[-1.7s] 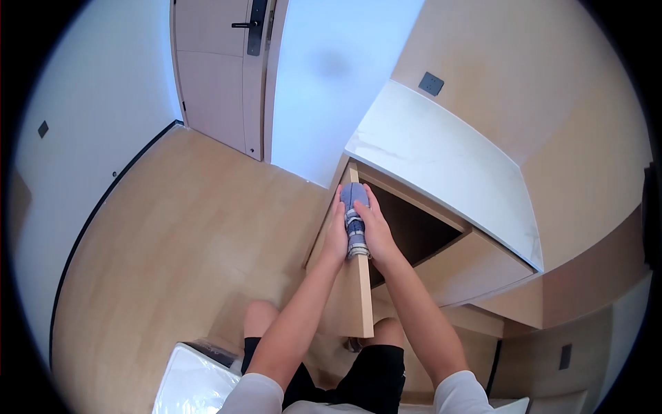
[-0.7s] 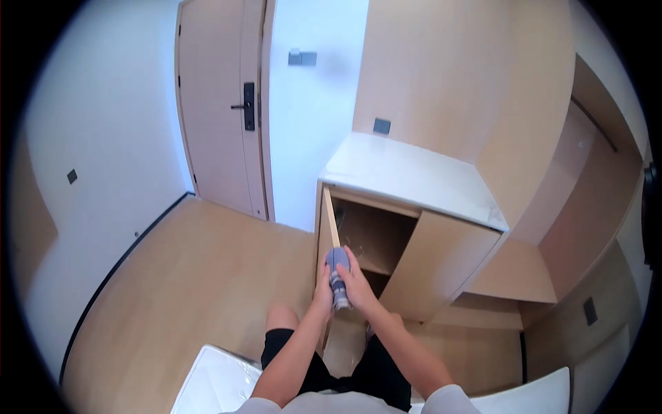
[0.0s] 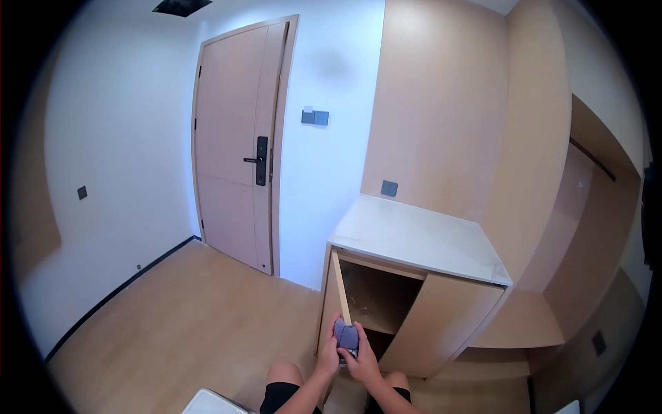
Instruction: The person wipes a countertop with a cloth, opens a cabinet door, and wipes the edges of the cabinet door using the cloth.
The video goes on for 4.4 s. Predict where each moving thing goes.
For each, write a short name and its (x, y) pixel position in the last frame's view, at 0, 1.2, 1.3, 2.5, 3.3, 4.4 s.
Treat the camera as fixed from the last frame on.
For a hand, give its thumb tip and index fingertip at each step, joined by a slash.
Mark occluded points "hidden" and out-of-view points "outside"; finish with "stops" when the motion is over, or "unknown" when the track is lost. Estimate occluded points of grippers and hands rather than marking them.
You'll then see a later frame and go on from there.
blue patterned cloth: (346, 338) (335, 307) (333, 294) (344, 331) (326, 311) (344, 294)
light wooden cabinet door: (334, 305) (331, 288) (332, 283) (340, 299) (333, 283) (338, 290)
left hand: (335, 335)/(338, 315) (327, 304)/(338, 295) (326, 303)/(338, 298) (328, 316)/(335, 306) (319, 308)/(318, 297) (335, 318)/(332, 303)
right hand: (338, 350)/(357, 324) (340, 295)/(336, 291) (337, 274)/(335, 271) (340, 346)/(337, 322) (323, 319)/(327, 303) (343, 300)/(345, 288)

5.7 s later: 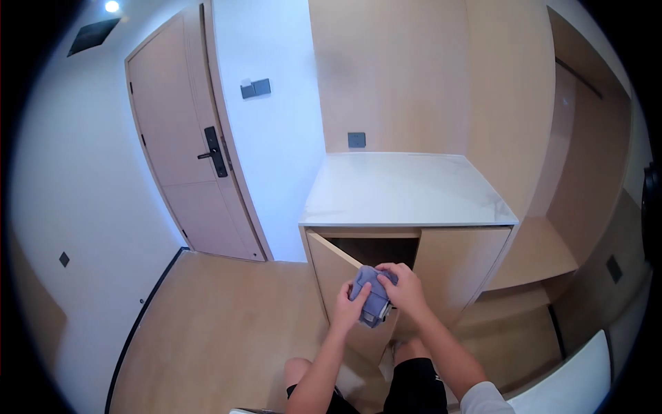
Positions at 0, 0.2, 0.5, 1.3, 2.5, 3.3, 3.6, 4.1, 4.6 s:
blue patterned cloth: (372, 294) (372, 291) (352, 280) (347, 261) (355, 330) (358, 326) (341, 330) (318, 319) (320, 250)
light wooden cabinet door: (348, 290) (343, 285) (351, 290) (351, 278) (333, 296) (328, 291) (323, 281) (321, 279) (321, 287)
left hand: (368, 284)/(362, 284) (363, 283)/(357, 277) (345, 272)/(341, 268) (334, 251)/(338, 250) (348, 322)/(350, 304) (323, 308)/(323, 291) (320, 310)/(319, 290) (301, 314)/(305, 297) (320, 323)/(307, 300)
right hand: (380, 277)/(380, 268) (381, 271)/(376, 265) (362, 261)/(356, 258) (346, 250)/(344, 245) (358, 340)/(357, 321) (384, 312)/(385, 306) (346, 326)/(355, 305) (310, 340)/(312, 329) (318, 261)/(317, 253)

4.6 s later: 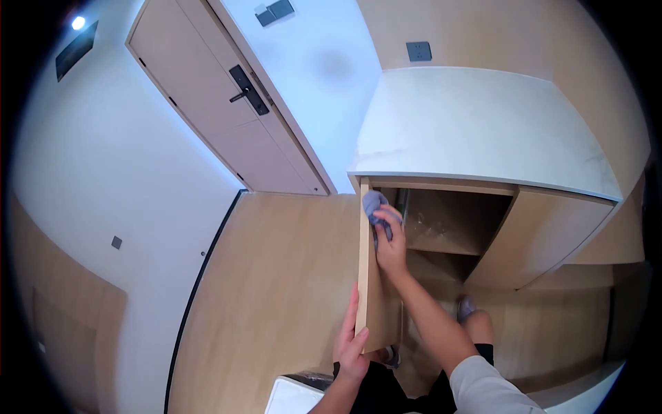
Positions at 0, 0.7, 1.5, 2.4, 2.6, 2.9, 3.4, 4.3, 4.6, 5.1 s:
blue patterned cloth: (379, 209) (388, 249) (382, 319) (388, 235) (388, 238) (386, 255) (376, 366) (421, 343) (442, 311) (445, 309)
light wooden cabinet door: (375, 274) (388, 280) (379, 278) (375, 265) (375, 271) (380, 279) (373, 281) (404, 275) (426, 260) (426, 260)
left hand: (366, 332)/(355, 291) (387, 330)/(373, 288) (365, 331)/(360, 292) (360, 329)/(352, 292) (356, 333)/(348, 296) (372, 333)/(365, 291) (356, 331)/(369, 299) (403, 305)/(424, 286) (440, 320)/(445, 298) (448, 293)/(447, 282)
right hand: (376, 224)/(375, 214) (386, 257)/(385, 248) (380, 331)/(379, 323) (389, 232)/(388, 228) (390, 233)/(387, 230) (389, 254)/(385, 250) (383, 374)/(377, 368) (424, 324)/(425, 304) (454, 291)/(454, 272) (460, 305)/(458, 286)

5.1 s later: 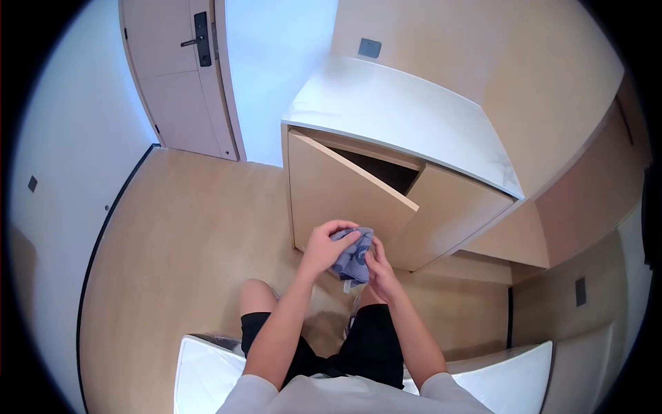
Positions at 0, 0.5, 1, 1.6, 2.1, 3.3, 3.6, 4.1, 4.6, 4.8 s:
blue patterned cloth: (353, 254) (376, 178) (331, 214) (293, 171) (295, 173) (300, 281) (298, 281) (303, 268) (308, 280) (311, 283)
light wooden cabinet door: (343, 202) (351, 207) (312, 200) (287, 216) (298, 226) (297, 213) (297, 213) (297, 213) (297, 213) (305, 218)
left hand: (357, 235)/(356, 227) (365, 169)/(362, 155) (311, 195)/(312, 191) (272, 153)/(280, 145) (280, 166)/(283, 156) (291, 287)/(286, 244) (279, 275)/(283, 242) (281, 267)/(284, 228) (292, 269)/(290, 240) (297, 266)/(295, 243)
right hand: (367, 252)/(364, 238) (394, 171)/(394, 163) (341, 211)/(338, 205) (299, 161)/(304, 150) (303, 164)/(287, 167) (303, 287)/(321, 244) (299, 286)/(308, 249) (301, 276)/(308, 242) (308, 282)/(312, 254) (314, 288)/(314, 264)

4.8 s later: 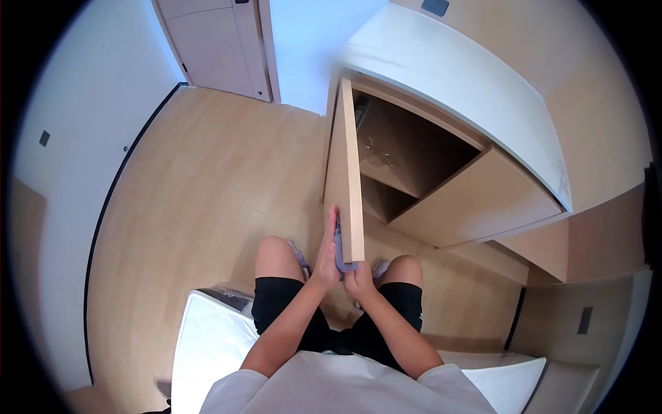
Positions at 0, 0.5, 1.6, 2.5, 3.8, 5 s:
blue patterned cloth: (342, 257) (355, 266) (340, 92) (337, 124) (431, 256) (323, 131)
light wooden cabinet door: (346, 178) (354, 178) (326, 199) (324, 190) (351, 195) (324, 185)
left hand: (332, 239)/(330, 208) (349, 250)/(344, 231) (305, 121)/(318, 98) (325, 138)/(326, 124) (384, 246)/(365, 198) (340, 240)/(324, 199)
right hand: (343, 260)/(348, 233) (355, 267)/(361, 251) (382, 105)/(379, 92) (339, 130)/(335, 119) (468, 261)/(475, 233) (327, 129)/(319, 114)

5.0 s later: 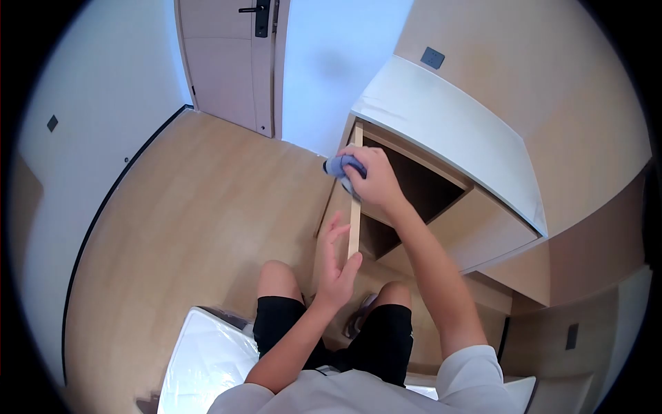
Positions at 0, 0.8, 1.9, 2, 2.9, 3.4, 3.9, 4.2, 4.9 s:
blue patterned cloth: (344, 170) (343, 286) (363, 140) (363, 142) (347, 277) (372, 274) (395, 274) (395, 278) (377, 288)
light wooden cabinet door: (346, 212) (364, 206) (348, 200) (348, 202) (355, 208) (365, 205) (376, 208) (380, 207) (370, 208)
left hand: (357, 257)/(347, 223) (313, 262)/(335, 229) (324, 240)/(324, 213) (325, 242)/(325, 213) (332, 239)/(350, 217) (342, 247)/(365, 220) (386, 277)/(373, 225) (402, 283)/(377, 228) (360, 279)/(358, 264)
right hand: (348, 169)/(342, 156) (349, 288)/(354, 267) (361, 148)/(366, 135) (359, 153)/(363, 140) (331, 296)/(357, 266) (355, 275)/(390, 254) (387, 274)/(404, 256) (384, 276)/(399, 260) (387, 285)/(403, 263)

